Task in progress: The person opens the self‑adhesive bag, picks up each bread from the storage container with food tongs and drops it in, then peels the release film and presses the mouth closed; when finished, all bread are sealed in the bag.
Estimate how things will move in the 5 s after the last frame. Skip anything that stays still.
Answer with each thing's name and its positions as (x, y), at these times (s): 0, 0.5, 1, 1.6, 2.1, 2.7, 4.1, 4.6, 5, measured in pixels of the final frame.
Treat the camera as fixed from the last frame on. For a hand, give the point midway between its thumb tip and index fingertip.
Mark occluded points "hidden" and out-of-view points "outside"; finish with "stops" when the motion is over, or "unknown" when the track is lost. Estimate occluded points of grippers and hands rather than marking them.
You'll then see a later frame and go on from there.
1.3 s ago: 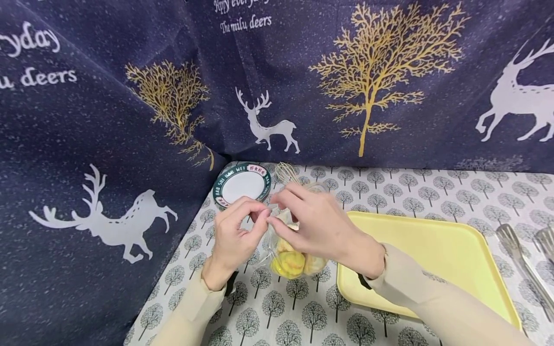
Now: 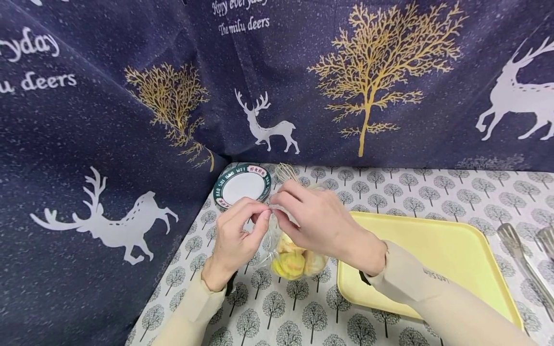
thin clear release film strip: hidden hidden (282, 203) (324, 196) (368, 194) (427, 193) (444, 240) stops
left hand: (267, 213) (268, 214) (262, 213) (254, 212) (249, 213) stops
right hand: (275, 208) (279, 207) (299, 200) (371, 187) (433, 183) (493, 186) (356, 219) (342, 214) (339, 220)

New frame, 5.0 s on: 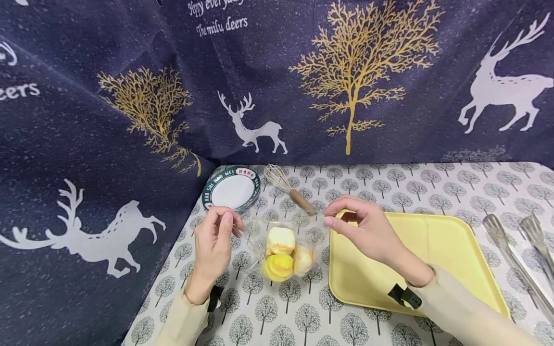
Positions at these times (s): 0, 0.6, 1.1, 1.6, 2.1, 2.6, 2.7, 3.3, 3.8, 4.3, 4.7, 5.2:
clear plastic bag of bread: (283, 248) (283, 248) (283, 249) (286, 248) (288, 246) (288, 245) (288, 246) (289, 247) (290, 247) (289, 246) (292, 251) (292, 255)
left hand: (231, 218) (238, 226) (241, 235) (239, 231) (238, 223) (236, 225) (235, 227) (236, 233) (240, 230) (238, 222) (260, 234) (268, 238)
right hand: (325, 221) (324, 222) (325, 221) (325, 218) (327, 211) (332, 213) (333, 216) (340, 215) (335, 218) (328, 211) (315, 225) (310, 236)

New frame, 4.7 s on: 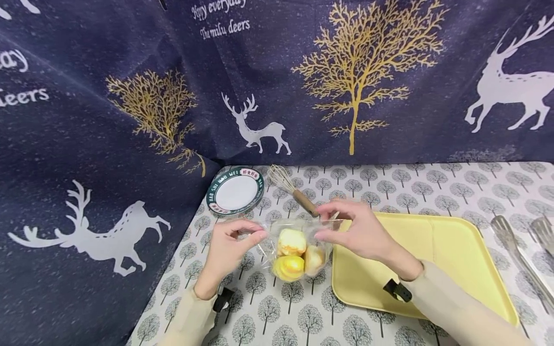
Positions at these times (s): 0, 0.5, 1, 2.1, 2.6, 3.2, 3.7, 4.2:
clear plastic bag of bread: (293, 252) (294, 255) (295, 257) (289, 250) (288, 263) (282, 277) (284, 265) (284, 267)
left hand: (262, 234) (270, 238) (276, 244) (250, 236) (244, 243) (236, 239) (257, 221) (261, 225)
right hand: (316, 226) (311, 237) (303, 244) (329, 225) (329, 230) (320, 235) (320, 225) (317, 231)

